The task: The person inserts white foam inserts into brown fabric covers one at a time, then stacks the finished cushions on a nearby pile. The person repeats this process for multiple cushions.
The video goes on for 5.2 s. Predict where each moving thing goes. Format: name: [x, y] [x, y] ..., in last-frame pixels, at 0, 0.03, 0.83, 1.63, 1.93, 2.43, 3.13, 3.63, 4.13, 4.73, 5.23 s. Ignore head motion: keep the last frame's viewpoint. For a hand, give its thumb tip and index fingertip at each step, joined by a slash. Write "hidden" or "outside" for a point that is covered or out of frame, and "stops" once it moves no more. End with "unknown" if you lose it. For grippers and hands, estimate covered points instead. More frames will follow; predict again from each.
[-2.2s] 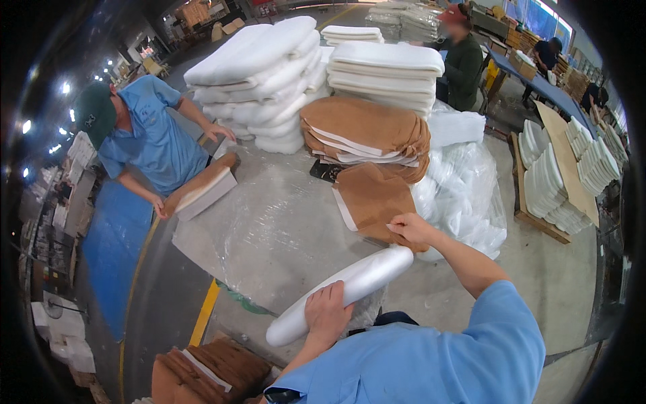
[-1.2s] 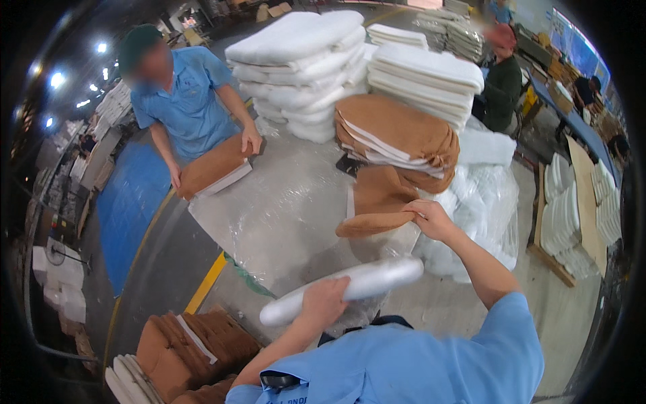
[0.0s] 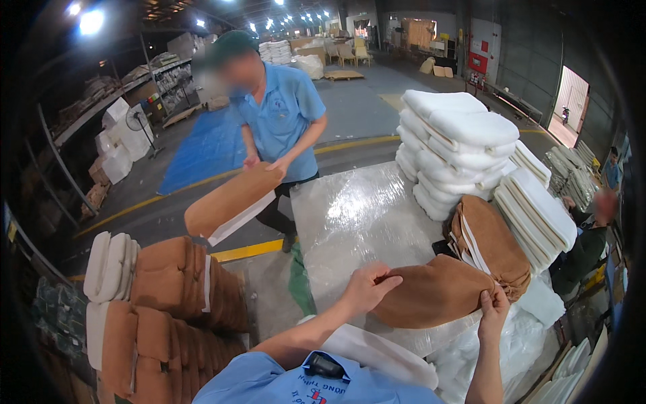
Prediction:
brown fabric cover: [434, 294] [434, 294] [423, 307] [419, 324] [422, 325] [426, 321] [453, 376] [416, 337] [410, 342] [415, 337] [377, 336]
left hand: [398, 276]/[394, 280] [398, 281]/[395, 284] [404, 298]/[412, 307] [406, 319]/[428, 310] [411, 330]/[435, 318] [404, 330]/[437, 314] [424, 335]/[441, 344] [366, 308]/[379, 314] [348, 309]/[363, 302] [355, 337]/[370, 327] [325, 337]/[338, 333]
right hand: [485, 290]/[483, 284] [484, 290]/[482, 285] [477, 285]/[469, 282] [454, 294]/[447, 296] [450, 292]/[447, 292] [462, 315]/[459, 305] [503, 340]/[498, 334] [402, 321]/[395, 324] [393, 319]/[387, 327] [378, 309]/[373, 319] [337, 309]/[337, 322]

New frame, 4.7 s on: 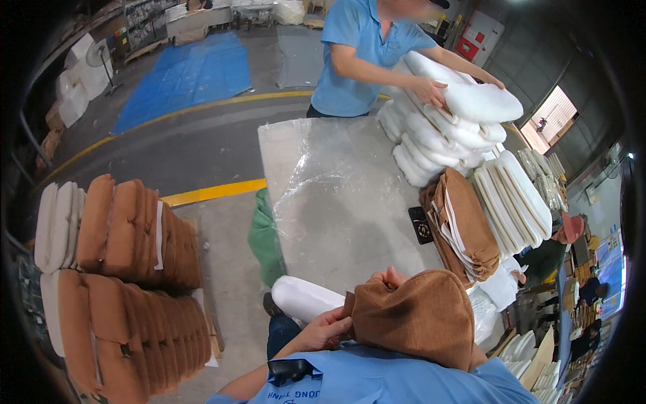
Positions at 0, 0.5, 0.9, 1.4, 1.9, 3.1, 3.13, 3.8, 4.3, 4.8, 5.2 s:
brown fabric cover: [414, 316] [377, 315] [343, 307] [331, 304] [328, 306] [345, 298] [345, 297] [343, 300] [335, 310] [399, 342] [372, 361]
left hand: [347, 314]/[359, 301] [311, 314]/[325, 308] [278, 303]/[286, 296] [269, 288]/[274, 281] [279, 288]/[276, 276] [282, 290]/[287, 284] [282, 290]/[287, 283] [286, 289]/[294, 280] [272, 275]/[282, 268] [376, 335]/[387, 327] [349, 359]/[354, 358]
right hand: [377, 285]/[370, 296] [331, 284]/[330, 298] [288, 289]/[289, 292] [284, 286]/[283, 281] [306, 263]/[305, 258] [425, 305]/[426, 294] [421, 304]/[422, 293] [424, 308]/[424, 309] [412, 334]/[415, 330] [414, 354]/[427, 344] [402, 374]/[390, 361]

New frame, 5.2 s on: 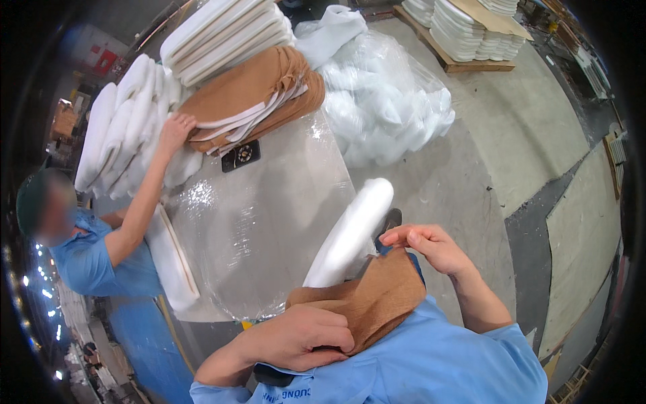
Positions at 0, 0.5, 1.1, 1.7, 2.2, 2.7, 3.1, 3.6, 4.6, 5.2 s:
brown fabric cover: [368, 301] [347, 320] [356, 295] [345, 288] [342, 300] [348, 303] [349, 304] [343, 300] [337, 301] [329, 295]
left hand: [345, 356]/[345, 352] [345, 369]/[351, 366] [329, 354]/[336, 342] [324, 255]/[333, 245] [343, 226]/[350, 252] [367, 251]/[370, 261] [365, 260]/[368, 249] [362, 256]/[364, 245] [370, 267]/[365, 265] [371, 257]/[366, 257]
right hand: [408, 232]/[388, 241] [361, 300]/[370, 291] [366, 256]/[348, 253] [399, 240]/[386, 228] [381, 303]/[383, 297] [386, 325]/[379, 322] [388, 247]/[375, 244] [365, 276]/[361, 270] [374, 273]/[380, 268] [370, 268]/[366, 257]

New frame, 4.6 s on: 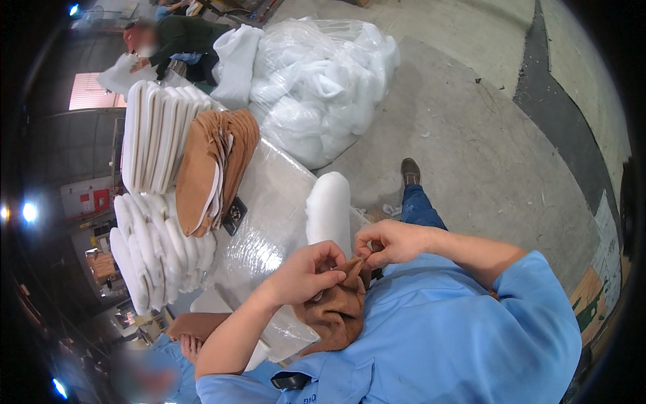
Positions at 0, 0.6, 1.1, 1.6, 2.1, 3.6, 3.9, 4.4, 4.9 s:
brown fabric cover: [335, 311] [329, 307] [333, 305] [324, 305] [318, 303] [317, 250] [318, 235] [341, 240] [365, 233]
left hand: [346, 271]/[342, 270] [348, 257]/[346, 258] [348, 246]/[352, 236] [341, 260]/[329, 247] [344, 247]/[339, 244] [332, 195]/[326, 194] [331, 183]/[336, 186] [360, 193]/[360, 196] [368, 181]/[373, 187]
right hand: [368, 266]/[372, 257] [362, 262]/[356, 253] [359, 245]/[353, 249] [357, 250]/[356, 251] [353, 252]/[349, 254] [336, 189]/[337, 187] [337, 178]/[343, 182] [351, 177]/[356, 185] [371, 181]/[370, 188]

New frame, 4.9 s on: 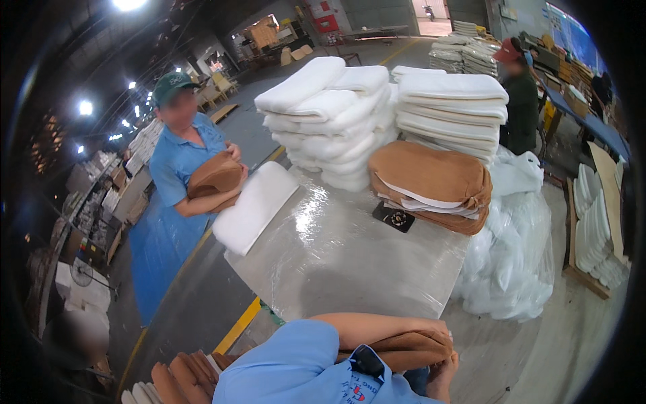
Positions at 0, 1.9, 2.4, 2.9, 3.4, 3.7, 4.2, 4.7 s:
brown fabric cover: [404, 349] [401, 361] [403, 356] [388, 353] [388, 363] [385, 357] [374, 359] [365, 356]
left hand: [451, 346]/[443, 347] [431, 342]/[420, 341] [416, 321]/[413, 321] [402, 329]/[396, 327] [385, 328]/[378, 329] [366, 335]/[360, 336] [340, 329]/[337, 332] [342, 359]/[344, 352]
right hand: [450, 346]/[444, 347] [447, 334]/[429, 335] [446, 329]/[428, 333] [448, 331]/[431, 334] [447, 336]/[434, 340] [450, 328]/[446, 333] [406, 329]/[410, 324] [372, 337]/[376, 337]

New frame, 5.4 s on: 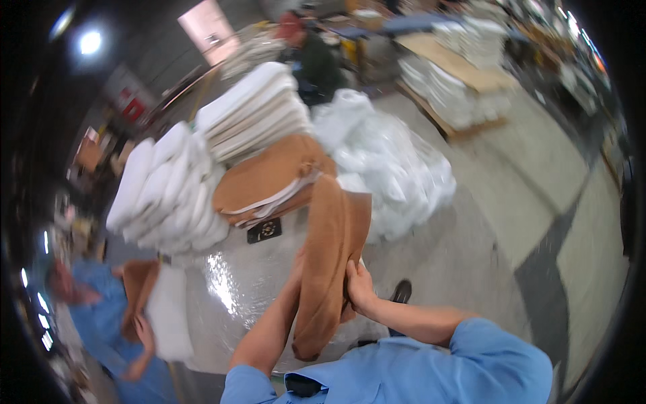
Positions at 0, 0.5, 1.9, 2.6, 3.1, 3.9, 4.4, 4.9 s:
brown fabric cover: [329, 265] [340, 302] [373, 288] [375, 302] [383, 310] [384, 309] [383, 308] [390, 308]
left hand: [317, 243]/[326, 242] [332, 284]/[339, 285] [361, 268]/[359, 268] [365, 271]/[361, 269] [384, 285]/[379, 279] [372, 278]/[374, 280] [371, 277]/[376, 283] [375, 266]/[374, 274]
right hand: [349, 260]/[341, 265] [368, 282]/[364, 284] [376, 228]/[379, 233] [386, 263]/[375, 259] [397, 268]/[389, 273] [402, 234]/[401, 240] [400, 262]/[385, 272] [411, 279]/[399, 288]

